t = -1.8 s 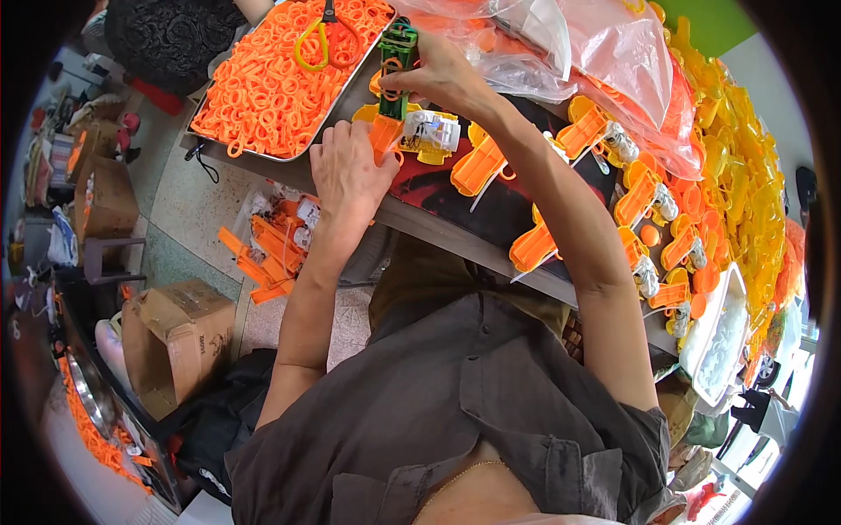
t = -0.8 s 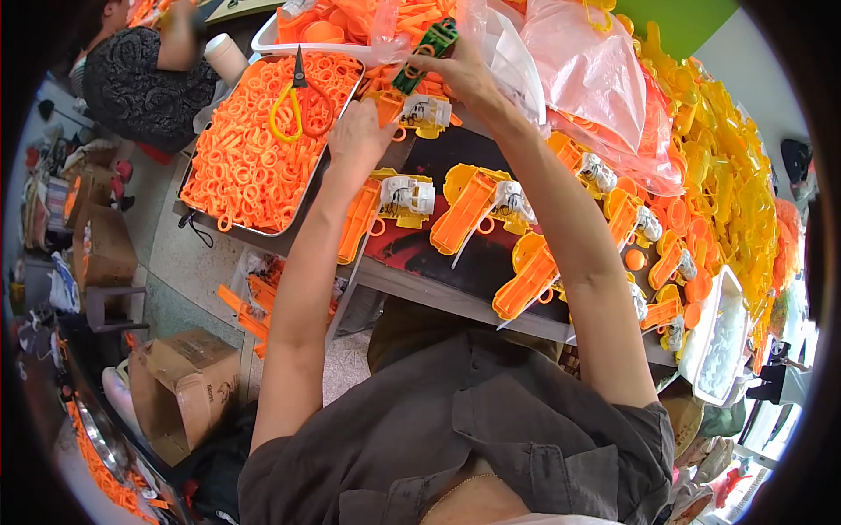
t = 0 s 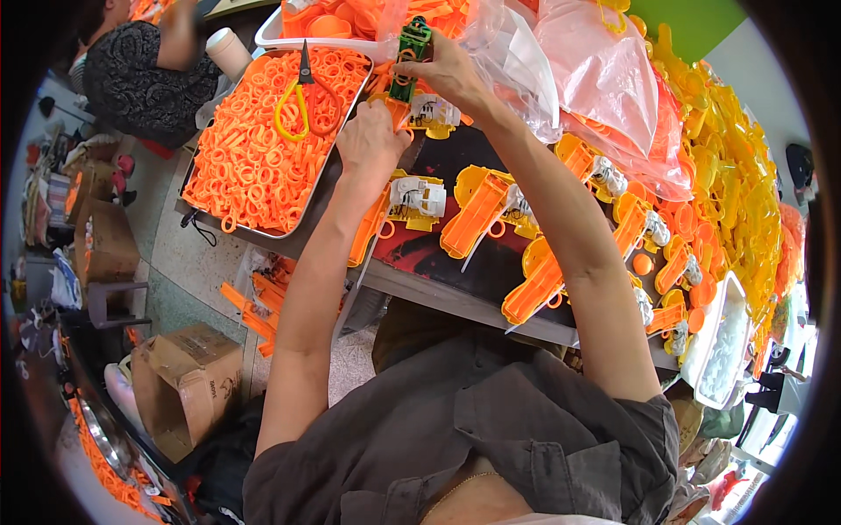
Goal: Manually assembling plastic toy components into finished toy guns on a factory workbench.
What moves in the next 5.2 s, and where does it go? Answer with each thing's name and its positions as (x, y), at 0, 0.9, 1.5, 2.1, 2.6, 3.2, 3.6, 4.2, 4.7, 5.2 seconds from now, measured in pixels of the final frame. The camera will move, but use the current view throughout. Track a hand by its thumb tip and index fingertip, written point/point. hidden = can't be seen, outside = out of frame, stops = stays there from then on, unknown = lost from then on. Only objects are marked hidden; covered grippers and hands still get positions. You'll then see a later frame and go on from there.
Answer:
green plastic tool: (410, 59) (293, 72) (255, 116) stops
orange and yellow toy gun half: (393, 206) (393, 206) (389, 188) (370, 189) stops
orange and yellow toy gun half: (488, 207) (488, 207) (488, 207) (485, 171) (474, 169) stops
orange and yellow toy gun half: (540, 281) (540, 281) (540, 281) (540, 281) (546, 254) (551, 253) (557, 257) (548, 248) (567, 258) (560, 255)
translucent white plastic cap: hidden hidden hidden hidden hidden hidden hidden (592, 298) (578, 294) (568, 295)
left hand: (403, 135)/(380, 118) (296, 100)/(281, 77) (431, 224)/(451, 200) (483, 216)/(487, 165) (502, 261)/(510, 224) (521, 274)/(522, 231) (493, 297)/(526, 291) (512, 300)/(520, 292) (568, 294)/(576, 289) (555, 291)/(563, 289)
right hand: (393, 65)/(407, 50) (395, 101)/(393, 80) (635, 316)/(629, 293) (560, 283)/(604, 271) (704, 354)/(706, 351) (703, 339)/(700, 340) (724, 342)/(724, 331) (604, 306)/(591, 286) (598, 295)/(571, 283) (589, 284)/(565, 297)

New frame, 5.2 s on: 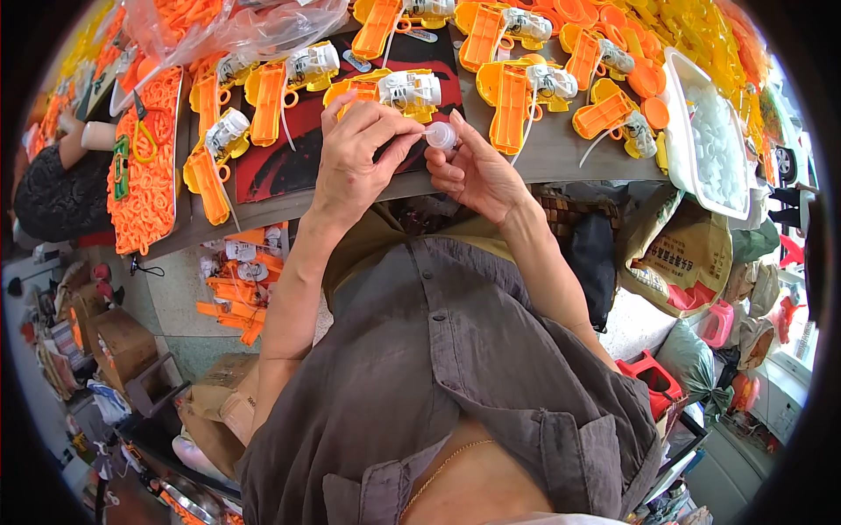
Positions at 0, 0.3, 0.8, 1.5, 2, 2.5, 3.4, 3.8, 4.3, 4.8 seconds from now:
translucent white plastic cap: (440, 135) (439, 136) (438, 138) (411, 146) (404, 139) (408, 136) (420, 115) stops
left hand: (411, 137)/(414, 129) (416, 141)/(415, 133) (416, 141)/(416, 134) (407, 161)/(415, 127) (403, 147)/(403, 120) (409, 149)/(410, 121) (405, 125)/(416, 104) (401, 131)/(425, 110) (405, 133)/(434, 116) (400, 131)/(420, 112)
right hand: (459, 112)/(439, 139) (456, 111)/(438, 137) (452, 114)/(437, 140) (414, 154)/(417, 139) (420, 154)/(424, 142) (411, 95)/(422, 66) (412, 98)/(407, 70) (412, 95)/(406, 72) (414, 98)/(410, 74) (407, 101)/(402, 75)

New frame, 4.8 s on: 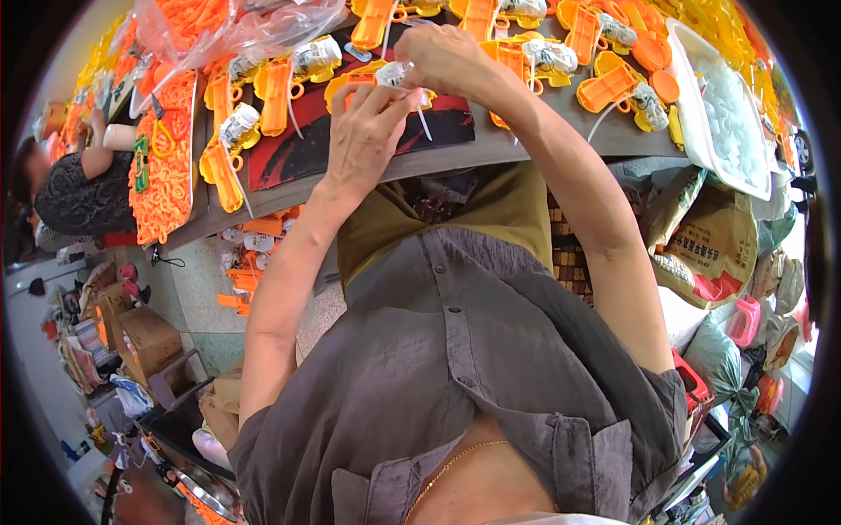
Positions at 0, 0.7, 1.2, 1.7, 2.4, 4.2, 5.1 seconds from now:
orange and yellow toy gun half: (286, 76) (286, 76) (286, 76) (286, 76) (286, 76) (289, 111) (292, 110)
orange and yellow toy gun half: (372, 84) (374, 88) (371, 89) (374, 82) (425, 78) (406, 80) (406, 80)
translucent white plastic cap: (419, 97) (416, 102) (416, 102) (416, 102) (444, 97) (474, 83) (474, 83)
translucent white plastic cap: hidden hidden hidden hidden hidden (366, 100) (349, 103)
left hand: (402, 116)/(418, 96) (396, 128)/(388, 95) (395, 128)/(389, 95) (397, 122)/(394, 95) (403, 144)/(410, 106) (330, 115)/(323, 106) (334, 118)/(327, 114)
right hand: (408, 88)/(403, 64) (427, 124)/(442, 112) (427, 144)/(432, 141) (463, 142)/(472, 134) (719, 144)/(722, 144) (376, 80)/(348, 92) (359, 105)/(346, 85)

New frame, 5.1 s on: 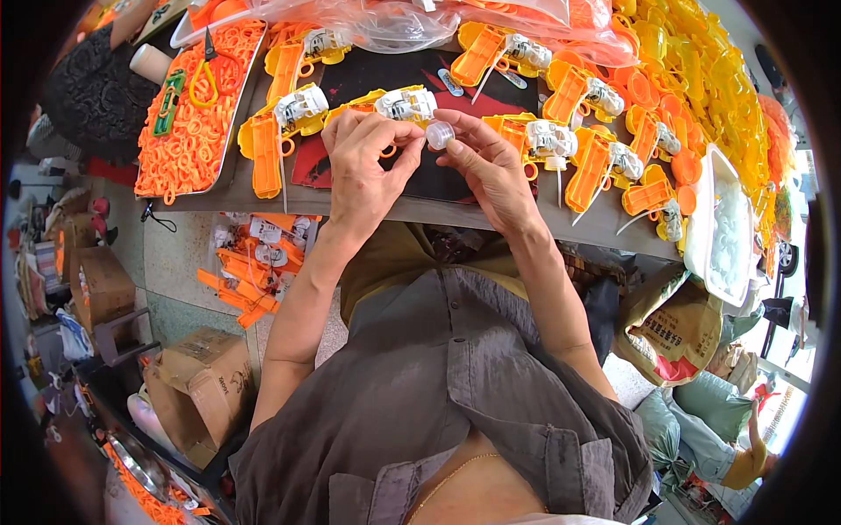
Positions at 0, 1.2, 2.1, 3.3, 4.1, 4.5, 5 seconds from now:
orange and yellow toy gun half: (277, 130) (277, 130) (277, 130) (277, 130) (277, 130) (276, 123) (341, 151)
orange and yellow toy gun half: (376, 114) (376, 114) (374, 112) (368, 113) (375, 111) (358, 88) (355, 72)
translucent white plastic cap: (439, 134) (399, 139) (404, 129) (417, 131) hidden hidden hidden
left hand: (419, 143)/(417, 137) (398, 154)/(400, 125) (400, 139)/(399, 120) (391, 144)/(393, 128) (376, 150)/(385, 127) (277, 169)/(257, 137) (319, 199)/(313, 168)
right hand: (452, 143)/(439, 113) (436, 174)/(442, 169) (404, 103)/(403, 84) (397, 109)/(394, 89) (393, 124)/(385, 80) (383, 86)/(362, 60) (384, 89)/(372, 63)

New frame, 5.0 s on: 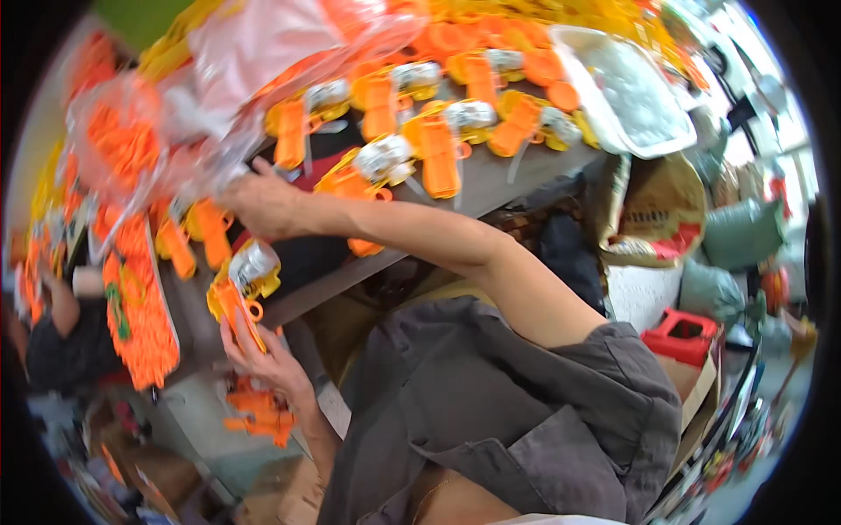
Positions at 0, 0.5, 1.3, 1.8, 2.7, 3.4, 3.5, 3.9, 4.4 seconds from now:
orange and yellow toy gun half: (242, 286) (256, 247) (254, 247) (253, 252) (245, 246) (248, 252) (248, 252) (248, 252) (259, 241)
translucent white plastic cap: hidden hidden hidden hidden (299, 215) (296, 265) (299, 267) (274, 259) (284, 266)
left hand: (253, 330)/(231, 312) (258, 294)/(241, 272) (275, 310)/(279, 290) (287, 300)/(284, 286) (279, 240)/(272, 235) (307, 274)/(282, 253) (309, 275)/(286, 252) (283, 266)/(265, 246) (289, 282)/(275, 260)
right hand: (241, 217)/(220, 204) (614, 87)/(615, 81) (600, 104)/(602, 105) (486, 93)/(464, 93) (304, 203)/(286, 200) (305, 264)/(302, 248) (307, 263)/(303, 251) (317, 272)/(315, 264) (278, 221)/(269, 196)

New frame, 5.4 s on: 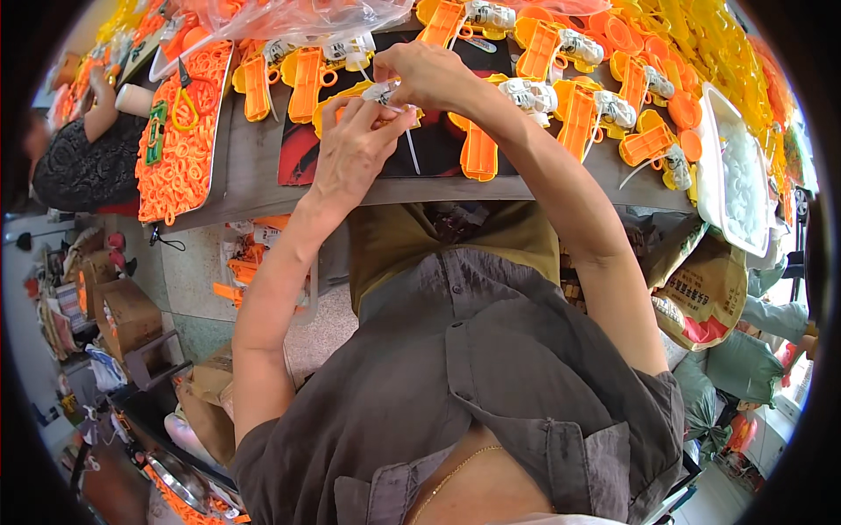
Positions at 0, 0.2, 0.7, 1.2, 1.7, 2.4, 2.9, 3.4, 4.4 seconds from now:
orange and yellow toy gun half: (364, 105) (364, 104) (362, 105) (355, 131) (306, 152) (349, 157) (322, 121) (276, 111) (289, 109)
orange and yellow toy gun half: (260, 74) (260, 74) (260, 74) (262, 72) (257, 61) (250, 140) (240, 199) (328, 162) (367, 109)
orange and yellow toy gun half: (319, 70) (319, 70) (319, 70) (319, 70) (319, 70) (319, 70) (302, 63) (263, 57) (272, 64)
left hand: (392, 135)/(415, 115) (388, 133)/(402, 113) (376, 140)/(375, 117) (277, 99)/(240, 80) (271, 86)/(238, 72) (269, 175)/(234, 159) (259, 245)/(226, 226) (328, 217)/(298, 180) (338, 184)/(353, 167)
right hand: (392, 105)/(386, 79) (390, 105)/(385, 79) (388, 104)/(386, 80) (366, 155)/(348, 94) (324, 177)/(298, 124) (375, 180)/(349, 121) (355, 127)/(326, 71) (320, 117)/(298, 72) (738, 194)/(739, 192)

